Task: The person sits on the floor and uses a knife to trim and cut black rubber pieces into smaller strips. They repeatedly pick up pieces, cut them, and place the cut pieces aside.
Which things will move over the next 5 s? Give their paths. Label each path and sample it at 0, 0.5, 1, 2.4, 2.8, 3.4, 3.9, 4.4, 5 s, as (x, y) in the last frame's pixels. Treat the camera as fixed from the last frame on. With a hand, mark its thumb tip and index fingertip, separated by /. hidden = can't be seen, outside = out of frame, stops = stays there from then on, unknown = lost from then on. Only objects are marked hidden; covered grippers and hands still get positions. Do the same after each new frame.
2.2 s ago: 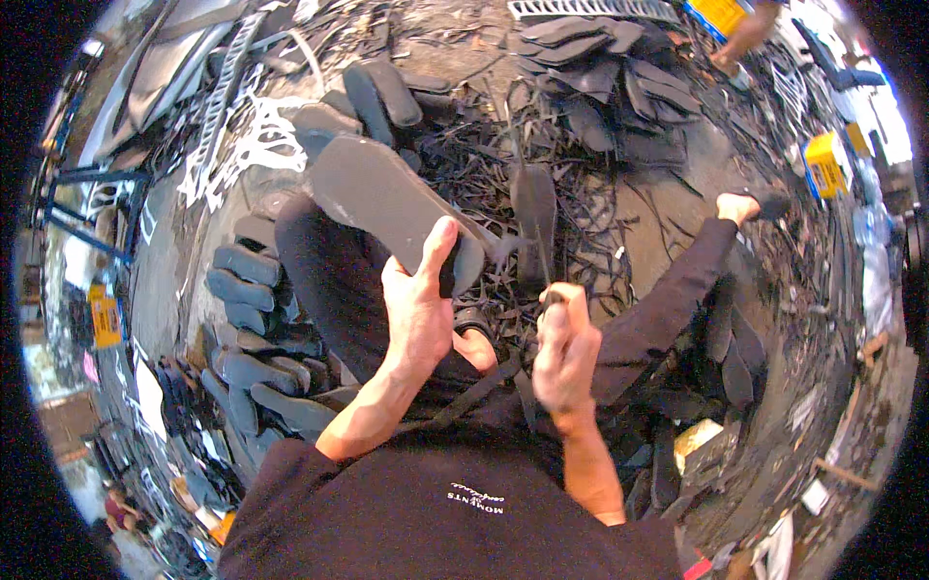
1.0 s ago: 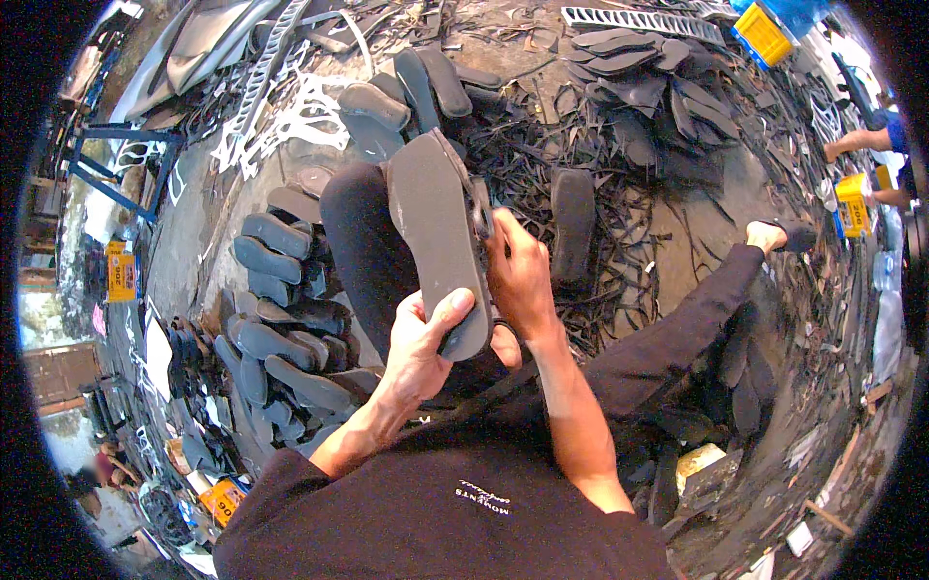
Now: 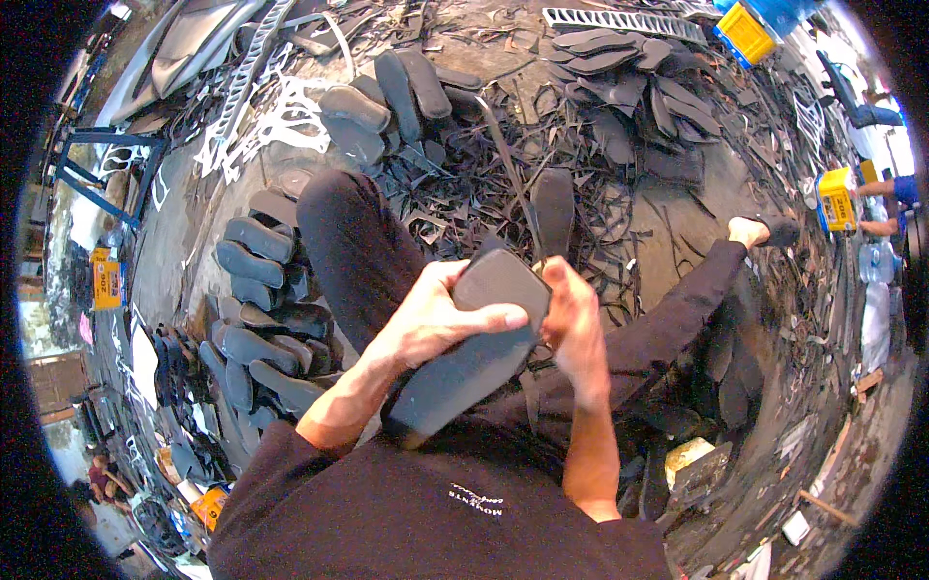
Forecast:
long knife with black handle: (515, 188) (522, 264) (596, 221) (569, 221) (632, 264) (620, 261) (607, 257) (549, 255) (620, 201)
black rubber sole: (467, 345) (459, 327) (434, 214) (500, 330) (548, 244) hidden hidden hidden hidden
black rubber sole: (553, 215) (553, 215) (553, 215) (553, 215) (568, 217) (584, 220) (542, 219) (538, 228) (546, 273)
left hand: (523, 312)/(517, 296) (513, 319)/(504, 289) (389, 178)/(395, 181) (458, 269)/(426, 222) (568, 314)/(566, 280) (584, 307)/(588, 297) (544, 234)/(547, 238) (531, 236)/(542, 245) (539, 287)/(539, 278)
right hand: (556, 269)/(536, 289) (568, 330)/(565, 351) (613, 286)/(576, 317) (524, 298)/(524, 283) (599, 287)/(580, 284) (532, 269)/(573, 251) (599, 314)/(566, 317) (570, 328)/(568, 329) (558, 283)/(570, 266)

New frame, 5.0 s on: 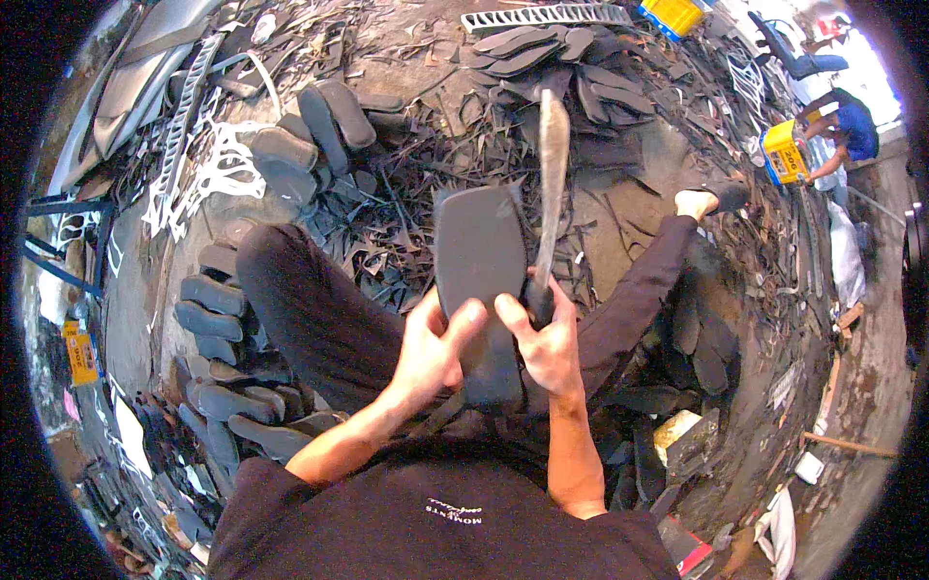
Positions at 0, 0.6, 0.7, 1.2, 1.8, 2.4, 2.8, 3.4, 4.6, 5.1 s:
long knife with black handle: (550, 203) (487, 257) (524, 271) (488, 273) (469, 270) (523, 243) (510, 240) (431, 328) (385, 278) (456, 217)
black rubber sole: (483, 290) (456, 341) (460, 357) (422, 328) (432, 366) (450, 365) (335, 171) (347, 239) (338, 280) (413, 293)
left hand: (480, 303)/(482, 293) (470, 258)/(469, 262) (489, 293)/(485, 284) (459, 319)/(460, 286) (483, 369)/(482, 345) (453, 365)/(454, 343) (325, 241)/(321, 227) (352, 257)/(358, 253) (345, 315)/(354, 309) (400, 333)/(401, 318)
right hand: (498, 297)/(510, 276) (516, 330)/(517, 326) (525, 297)/(523, 300) (559, 331)/(555, 352) (539, 332)/(540, 353) (551, 308)/(532, 338) (530, 303)/(500, 331) (471, 384)/(476, 379) (416, 308)/(421, 314) (430, 328)/(432, 306)

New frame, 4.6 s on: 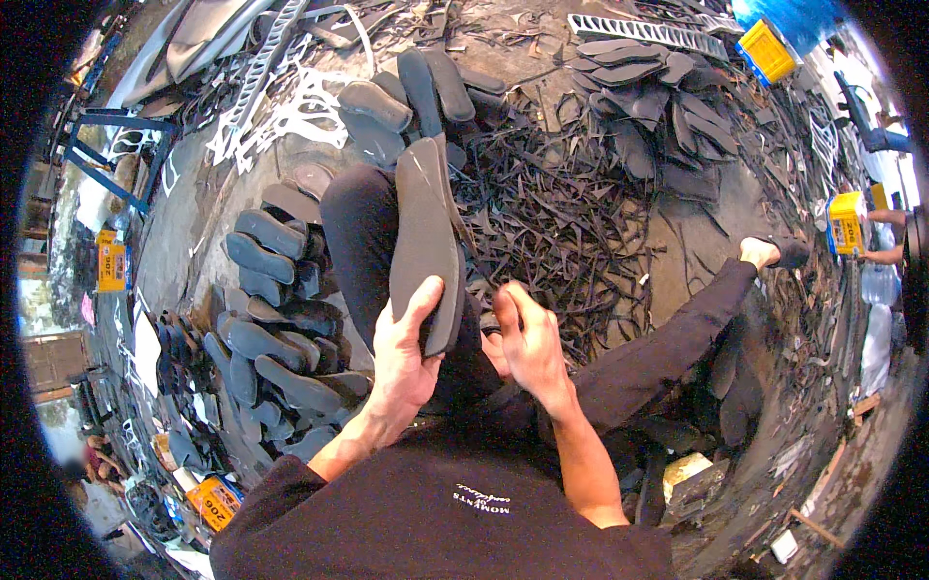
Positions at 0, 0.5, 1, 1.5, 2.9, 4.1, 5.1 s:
long knife with black handle: (472, 254) (560, 212) (548, 328) (553, 296) (485, 280) (692, 217) (682, 281)
black rubber sole: (428, 244) (492, 275) (487, 348) (487, 378) (443, 245) hidden (650, 483)
black rubber sole: hidden hidden hidden hidden hidden (643, 232) (582, 278)
left hand: (431, 280)/(436, 277) (476, 312)/(478, 297) (520, 281)/(535, 298) (573, 368)/(573, 361) (471, 297)/(480, 288) (548, 287)/(542, 295) (532, 319)/(555, 249)
right hand: (497, 291)/(497, 298) (510, 314)/(513, 293) (568, 388)/(574, 376) (622, 350)/(614, 367) (529, 348)/(528, 351) (655, 215)/(656, 215) (611, 316)/(622, 320)

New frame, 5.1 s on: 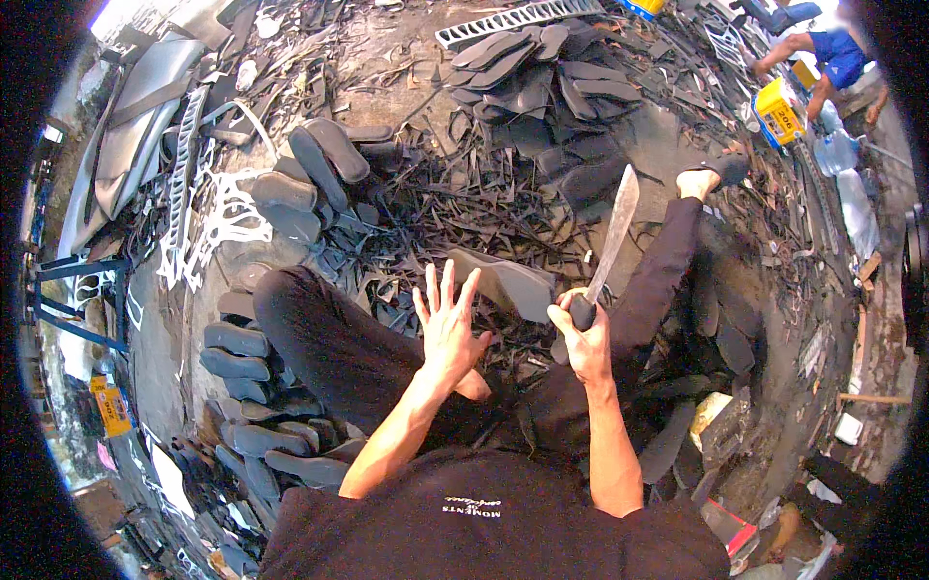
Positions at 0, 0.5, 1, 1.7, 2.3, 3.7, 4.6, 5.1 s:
long knife with black handle: (610, 246) (585, 270) (582, 266) (509, 257) (526, 245) (551, 260) (421, 327) (389, 307)
black rubber sole: (511, 286) (537, 239) (521, 223) (487, 284) (475, 348) (468, 339) (346, 286) (345, 304)
left hand: (486, 339)/(477, 269) (506, 273)/(499, 212) (512, 234)/(503, 228) (486, 291)/(495, 292) (460, 285)/(466, 282) (461, 325)/(451, 310) (380, 318)/(386, 313) (358, 352)/(372, 349)
right hand: (553, 309)/(565, 308) (545, 294)/(547, 301) (579, 321)/(557, 324) (541, 309)/(541, 315) (502, 340)/(510, 327) (576, 315)/(550, 351) (457, 358)/(469, 367) (444, 350)/(455, 360)

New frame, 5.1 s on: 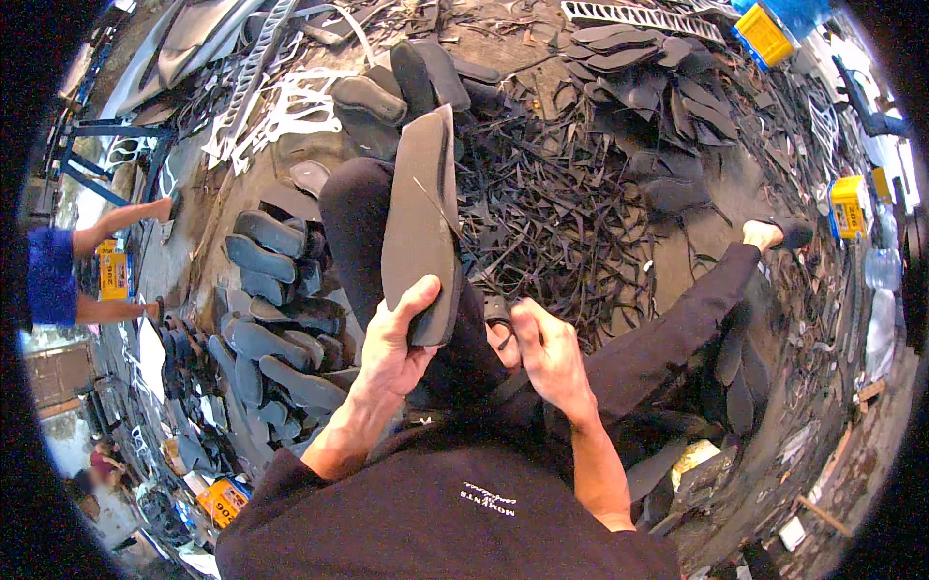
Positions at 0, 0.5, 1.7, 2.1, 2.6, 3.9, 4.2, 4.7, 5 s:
long knife with black handle: (464, 244) (540, 152) (543, 286) (567, 281) (715, 256) (504, 289) (491, 208) (628, 219) (697, 247)
black rubber sole: (422, 225) (484, 256) (525, 386) (539, 380) (538, 325) (446, 239) (444, 239) (517, 233) (572, 289)
left hand: (422, 280)/(433, 282) (498, 319)/(503, 319) (582, 370)/(583, 358) (608, 351)/(595, 353) (541, 261)/(567, 274) (472, 260)/(470, 250) (453, 256)/(465, 251) (508, 275)/(510, 292) (564, 341)/(577, 371)
right hand: (510, 307)/(509, 320) (537, 222)/(517, 234) (636, 334)/(647, 363) (626, 303)/(627, 333) (658, 302)/(650, 309) (517, 328)/(521, 348) (531, 264)/(514, 305) (570, 284)/(564, 267) (616, 291)/(630, 273)

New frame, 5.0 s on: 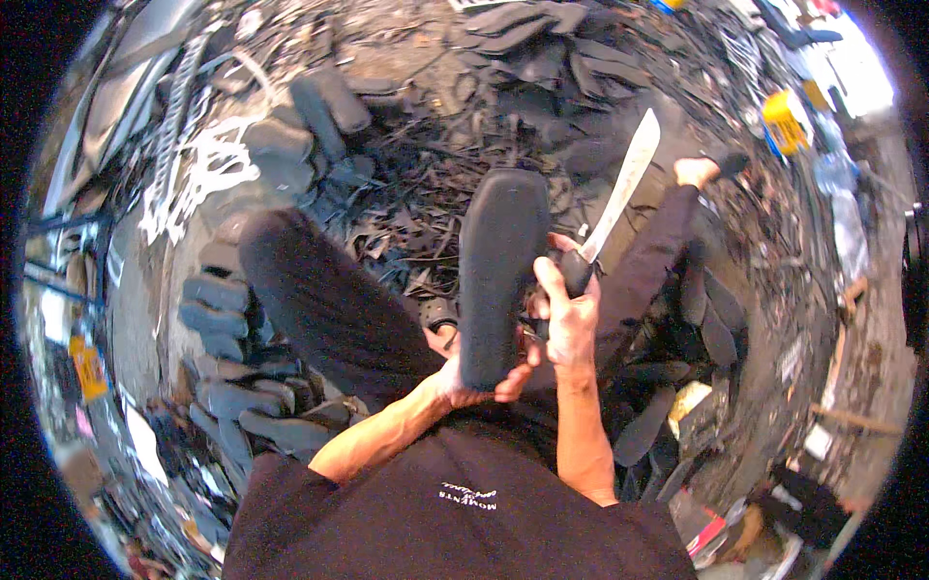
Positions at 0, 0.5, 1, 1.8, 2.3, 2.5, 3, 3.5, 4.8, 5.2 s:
long knife with black handle: (617, 200) (730, 376) (551, 131) (641, 138) (466, 294) (465, 289) (377, 203) (344, 144) (409, 235) (529, 160)
black rubber sole with white marks: hidden hidden hidden (491, 221) (344, 228) (351, 236) (353, 250) (391, 283) (418, 360) (306, 181)
black rubber sole: hidden hidden hidden (551, 243) (400, 170) (406, 183) (420, 210) (455, 212) (445, 207) (445, 207)
left hand: (507, 328)/(528, 353) (503, 323)/(513, 330) (474, 306)/(484, 311) (489, 251)/(477, 233) (362, 224)/(358, 227) (368, 238)/(362, 234) (372, 264)/(365, 253) (405, 302)/(399, 283) (455, 301)/(465, 298) (344, 218)/(349, 201)
right hand: (544, 266)/(556, 244) (701, 396)/(711, 391) (550, 170)/(579, 148) (639, 188)/(653, 186) (490, 370)/(501, 351) (485, 358)/(493, 343) (415, 290)/(413, 258) (397, 202)/(384, 213) (475, 259)/(491, 273) (544, 243)/(520, 262)

